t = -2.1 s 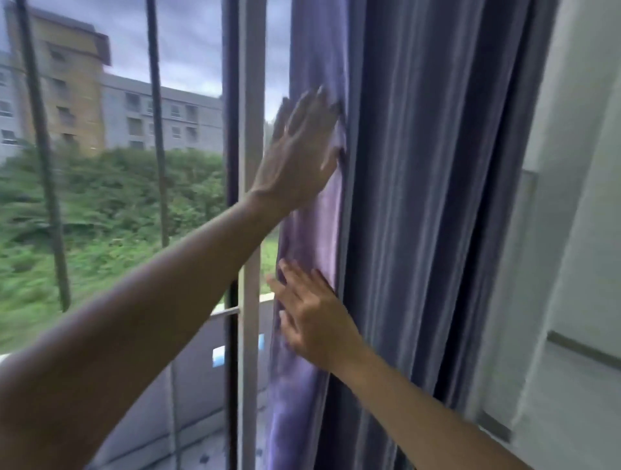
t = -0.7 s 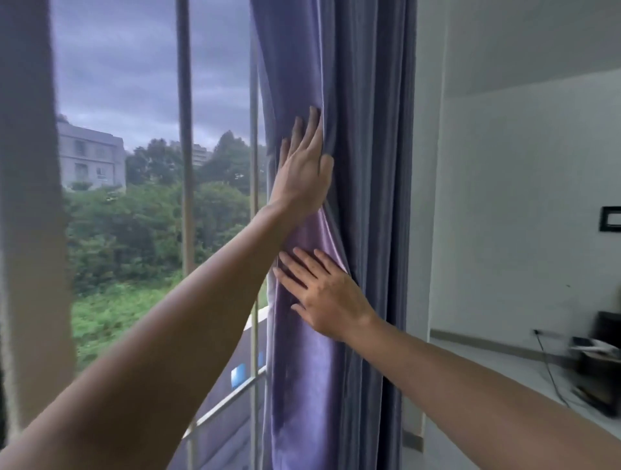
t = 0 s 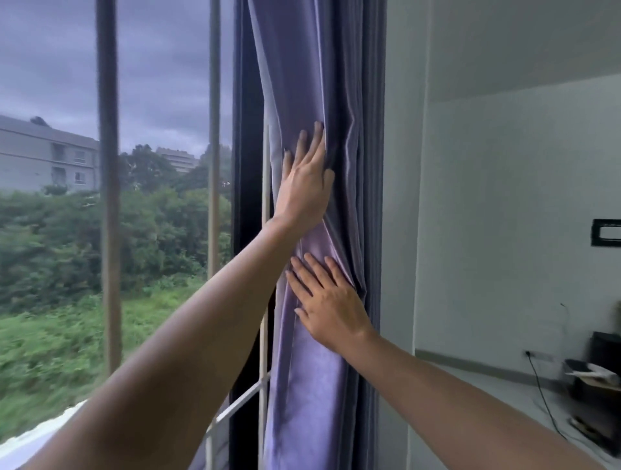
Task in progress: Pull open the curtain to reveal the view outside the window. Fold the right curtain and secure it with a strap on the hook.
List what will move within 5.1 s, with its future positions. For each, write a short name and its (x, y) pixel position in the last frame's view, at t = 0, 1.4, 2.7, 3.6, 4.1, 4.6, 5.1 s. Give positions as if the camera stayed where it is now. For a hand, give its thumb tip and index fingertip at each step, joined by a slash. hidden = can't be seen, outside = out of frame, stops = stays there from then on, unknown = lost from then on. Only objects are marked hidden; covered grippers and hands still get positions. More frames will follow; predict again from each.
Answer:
purple satin curtain panel: (330, 233) (362, 245) (371, 333) (394, 282) (362, 291) (345, 329) (362, 339)
left hand: (321, 170)/(320, 123) (350, 194)/(349, 165) (328, 380)/(290, 312) (375, 327)/(324, 247) (287, 325)/(271, 283) (285, 384)/(285, 351) (336, 332)/(299, 319)
right hand: (296, 306)/(293, 266) (333, 311)/(334, 276) outside (401, 364)/(388, 315) (339, 369)/(334, 304) outside/(322, 450) outside

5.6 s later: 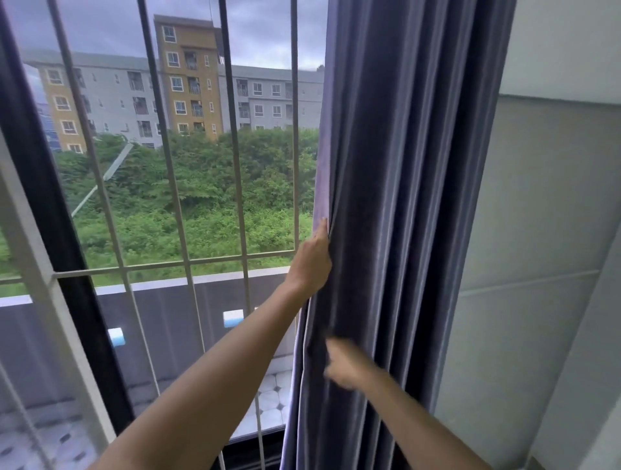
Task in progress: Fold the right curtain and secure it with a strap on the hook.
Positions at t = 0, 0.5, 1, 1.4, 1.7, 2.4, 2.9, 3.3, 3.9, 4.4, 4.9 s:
purple satin curtain panel: (393, 223) (392, 230) (392, 225) (399, 234) (400, 237) (396, 236) (397, 231) (400, 241) (394, 237) (390, 239) (398, 243)
left hand: (315, 247)/(321, 223) (306, 251)/(314, 229) (316, 243)/(316, 231) (339, 236)/(326, 221) (358, 241)/(332, 223) (338, 241)/(337, 245) (335, 241)/(336, 250) (338, 237)/(333, 221) (361, 252)/(341, 229) (328, 257)/(329, 243) (336, 258)/(335, 249)
right hand: (331, 366)/(325, 330) (367, 195)/(391, 172) (349, 344)/(341, 321) (344, 373)/(334, 363) (343, 371)/(332, 366) (395, 227)/(413, 198) (386, 270)/(393, 269) (360, 348)/(353, 328) (341, 355)/(332, 351) (422, 231)/(421, 203) (395, 297)/(394, 271)

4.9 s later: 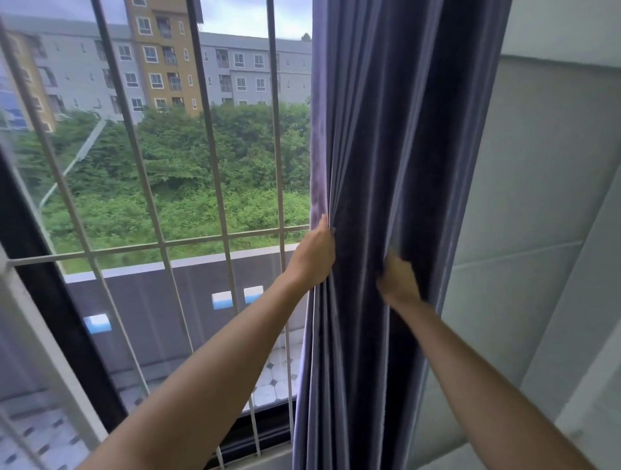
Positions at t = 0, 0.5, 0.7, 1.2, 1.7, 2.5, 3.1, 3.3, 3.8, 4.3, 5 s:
purple satin curtain panel: (388, 218) (374, 217) (379, 212) (376, 212) (387, 196) (350, 202) (356, 201) (357, 196) (369, 213) (371, 224) (389, 239)
left hand: (324, 235)/(322, 226) (331, 226)/(333, 218) (340, 222)/(344, 220) (324, 234)/(326, 224) (323, 228)/(324, 219) (332, 226)/(338, 222) (356, 242)/(348, 229) (349, 247)/(352, 255) (368, 248)/(368, 255) (382, 254)/(377, 266) (378, 322)/(370, 301)
right hand: (385, 274)/(384, 247) (339, 335)/(335, 296) (339, 336)/(332, 298) (330, 340)/(323, 297) (417, 205)/(475, 176) (347, 332)/(339, 304) (340, 347)/(331, 337) (315, 327)/(342, 306) (352, 320)/(369, 295) (367, 337)/(366, 332) (368, 350)/(370, 352)

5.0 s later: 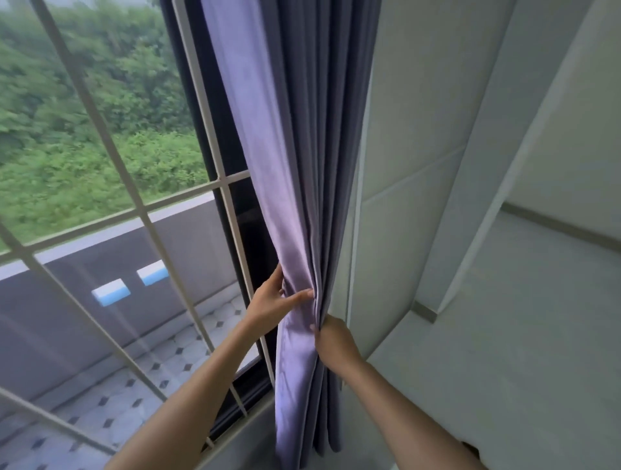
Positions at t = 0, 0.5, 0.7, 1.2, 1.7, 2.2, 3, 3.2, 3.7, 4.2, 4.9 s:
purple satin curtain panel: (306, 184) (293, 186) (298, 186) (302, 188) (295, 188) (289, 184) (290, 191) (288, 191) (283, 192) (277, 186) (287, 187)
purple fabric tieback strap: (322, 288) (322, 288) (322, 288) (322, 288) (322, 288) (322, 288) (322, 288) (322, 288) (322, 288) (322, 288) (334, 296)
left hand: (315, 293)/(299, 265) (312, 291)/(315, 278) (314, 290)/(321, 278) (310, 292)/(313, 286) (315, 314)/(324, 299) (331, 296)/(322, 281) (327, 285)/(304, 271) (317, 279)/(305, 268) (316, 274)/(299, 271) (305, 262)/(299, 263) (307, 266)/(305, 263)
right hand: (310, 323)/(311, 321) (304, 317)/(322, 286) (312, 313)/(330, 280) (310, 309)/(347, 271) (316, 306)/(325, 284) (311, 299)/(321, 287) (318, 306)/(326, 298) (312, 297)/(319, 300) (308, 302)/(312, 299) (304, 300)/(300, 295) (334, 291)/(337, 273)

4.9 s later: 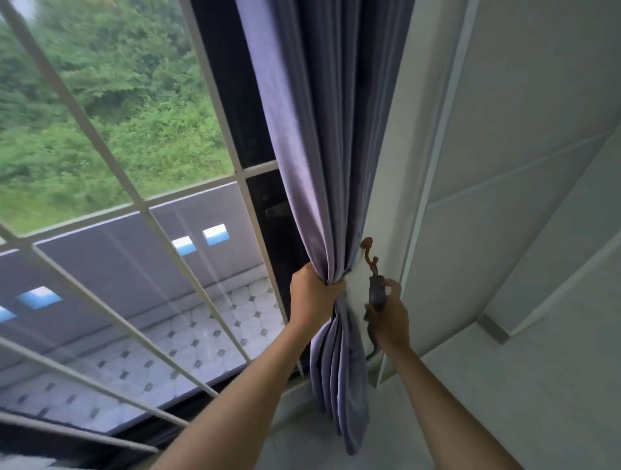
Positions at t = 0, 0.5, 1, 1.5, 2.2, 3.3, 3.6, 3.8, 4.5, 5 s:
purple satin curtain panel: (328, 179) (342, 174) (345, 171) (346, 169) (346, 174) (359, 177) (367, 182) (374, 181) (389, 178) (382, 187)
purple fabric tieback strap: (376, 302) (366, 373) (316, 357) (313, 354) (314, 348) (341, 300) (338, 304) (340, 305) (305, 289) (334, 280)
left hand: (338, 277)/(336, 275) (342, 285)/(337, 286) (347, 291)/(338, 298) (350, 293)/(334, 294) (333, 303)/(333, 289) (333, 293)/(341, 279) (329, 326)/(334, 331) (331, 323)/(331, 303) (348, 300)/(350, 272) (373, 307)/(370, 290)
right hand: (372, 305)/(379, 286) (353, 346)/(362, 335) (322, 336)/(318, 318) (323, 320)/(320, 303) (331, 316)/(350, 303) (353, 293)/(357, 288) (355, 300)/(358, 291) (359, 301)/(360, 291) (361, 303)/(366, 300) (357, 308)/(367, 305)

